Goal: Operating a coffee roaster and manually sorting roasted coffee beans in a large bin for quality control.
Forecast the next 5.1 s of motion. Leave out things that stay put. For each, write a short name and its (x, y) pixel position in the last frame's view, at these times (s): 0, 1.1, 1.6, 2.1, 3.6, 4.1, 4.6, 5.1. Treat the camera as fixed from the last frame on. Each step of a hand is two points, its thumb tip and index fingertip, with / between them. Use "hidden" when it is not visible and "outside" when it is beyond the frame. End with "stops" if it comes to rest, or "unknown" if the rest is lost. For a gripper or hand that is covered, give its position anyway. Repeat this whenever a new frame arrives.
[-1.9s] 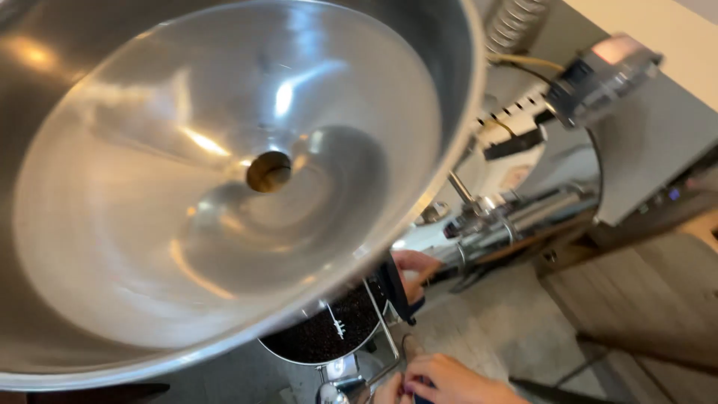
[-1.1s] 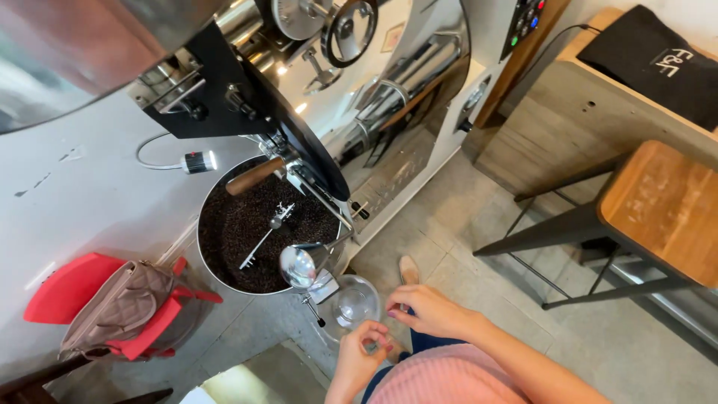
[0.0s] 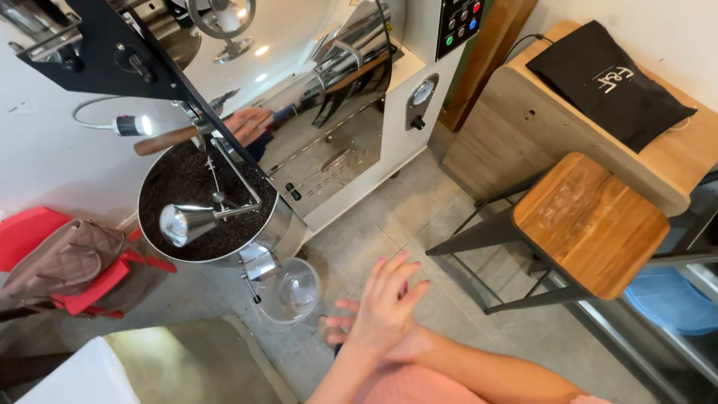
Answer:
left hand: (409, 291)/(422, 284) (434, 344)/(464, 340) (423, 315)/(434, 323) (429, 351)/(390, 383) (412, 368)/(447, 345) (362, 398)/(379, 354) (380, 383)/(411, 351) (349, 396)/(357, 346)
right hand: (382, 288)/(373, 295) (420, 357)/(412, 390) outside outside outside outside outside outside

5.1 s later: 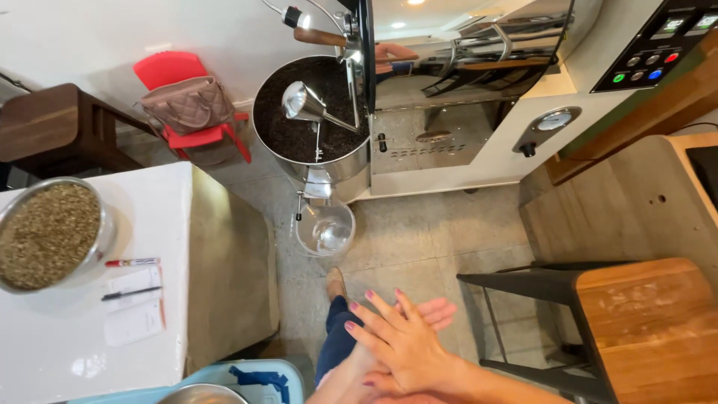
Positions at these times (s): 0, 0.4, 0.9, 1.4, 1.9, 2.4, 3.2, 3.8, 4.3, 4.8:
left hand: (347, 296)/(375, 267) (388, 295)/(424, 289) (339, 313)/(379, 279) (350, 375)/(333, 318) (347, 312)/(380, 282) (309, 317)/(266, 302) (263, 297)/(254, 293) (304, 310)/(301, 313) (337, 316)/(319, 319) (361, 319)/(354, 327)
right hand: (371, 390)/(355, 335) (371, 390)/(356, 333) (367, 398)/(349, 334) (349, 382)/(334, 323) (327, 356)/(315, 307) (311, 325)/(290, 302) (253, 301)/(242, 288) (294, 302)/(288, 295) (333, 309)/(329, 307) (361, 320)/(355, 314)

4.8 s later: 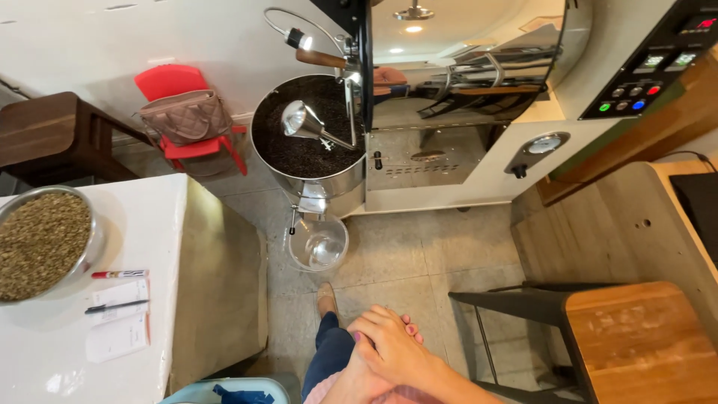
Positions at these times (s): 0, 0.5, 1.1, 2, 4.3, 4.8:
left hand: (353, 341)/(347, 349) (380, 305)/(392, 298) (403, 305)/(413, 299) (373, 319)/(380, 311) unknown
right hand: (354, 342)/(348, 336) (330, 380)/(319, 335) outside/(309, 369) (350, 326)/(351, 308) (317, 168)/(322, 170) (318, 180)/(325, 181)

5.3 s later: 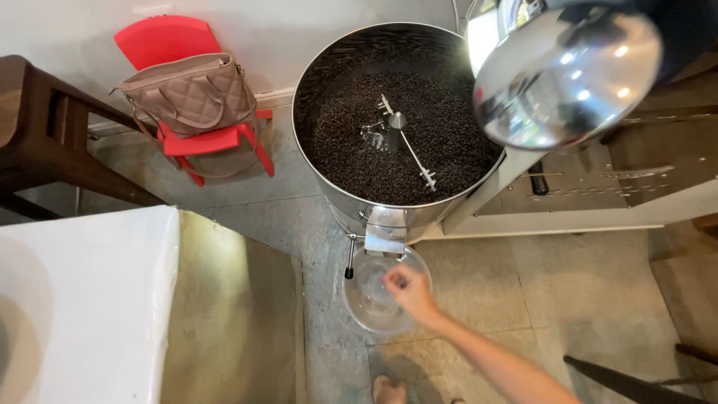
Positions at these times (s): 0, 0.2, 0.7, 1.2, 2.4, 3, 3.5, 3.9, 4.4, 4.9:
left hand: (394, 366)/(392, 374) (378, 334)/(358, 340) (368, 331)/(354, 337) (358, 337)/(358, 336) outside outside outside outside outside outside
right hand: (383, 276)/(384, 278) (386, 264)/(384, 260) (381, 260)/(373, 260) (337, 287)/(342, 289) outside (515, 370)/(498, 357) (536, 370)/(516, 358) outside/(630, 402) outside outside

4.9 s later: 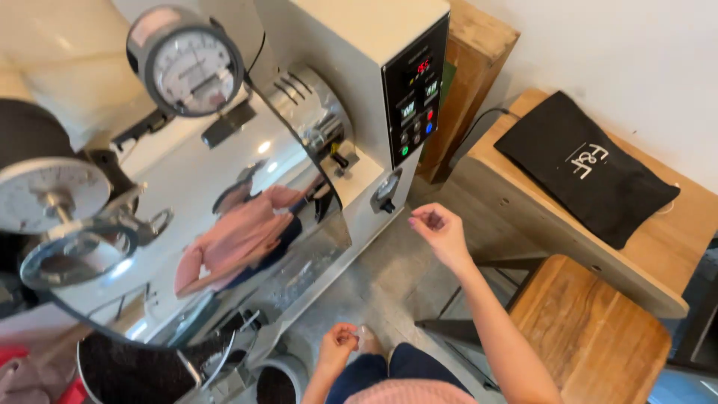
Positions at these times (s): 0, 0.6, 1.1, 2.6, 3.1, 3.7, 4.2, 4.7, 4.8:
left hand: (356, 342)/(359, 331) (382, 239)/(385, 240) (405, 174)/(408, 176) (425, 154)/(424, 154) stops
right hand: (412, 223)/(414, 220) (432, 96)/(441, 92) (423, 73)/(437, 63) (429, 75)/(436, 67) (428, 75)/(436, 67) (429, 74)/(436, 66) stops

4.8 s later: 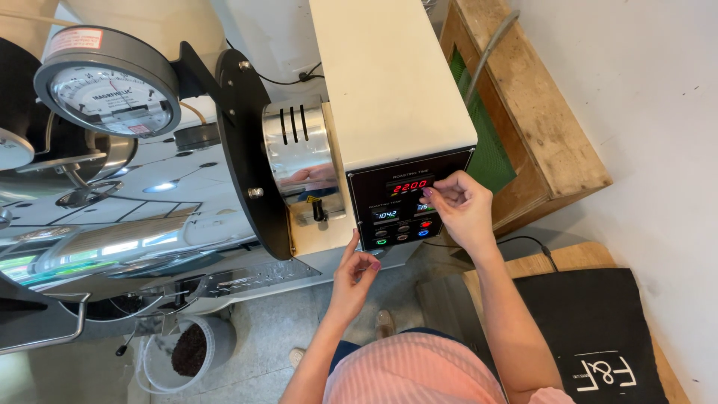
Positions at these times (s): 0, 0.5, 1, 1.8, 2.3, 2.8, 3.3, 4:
left hand: (376, 265)/(377, 266) (377, 266)/(377, 266) (371, 264)/(375, 267) (374, 265)/(376, 268) (374, 267)/(377, 269) (374, 267)/(377, 270) (372, 267)/(375, 269) (310, 307)/(313, 308)
right hand: (426, 191)/(433, 186) (423, 191)/(432, 186) (418, 195)/(433, 188) (420, 193)/(431, 188) (408, 195)/(434, 190) (407, 195)/(434, 191) (407, 200)/(432, 191) (312, 311)/(312, 316)

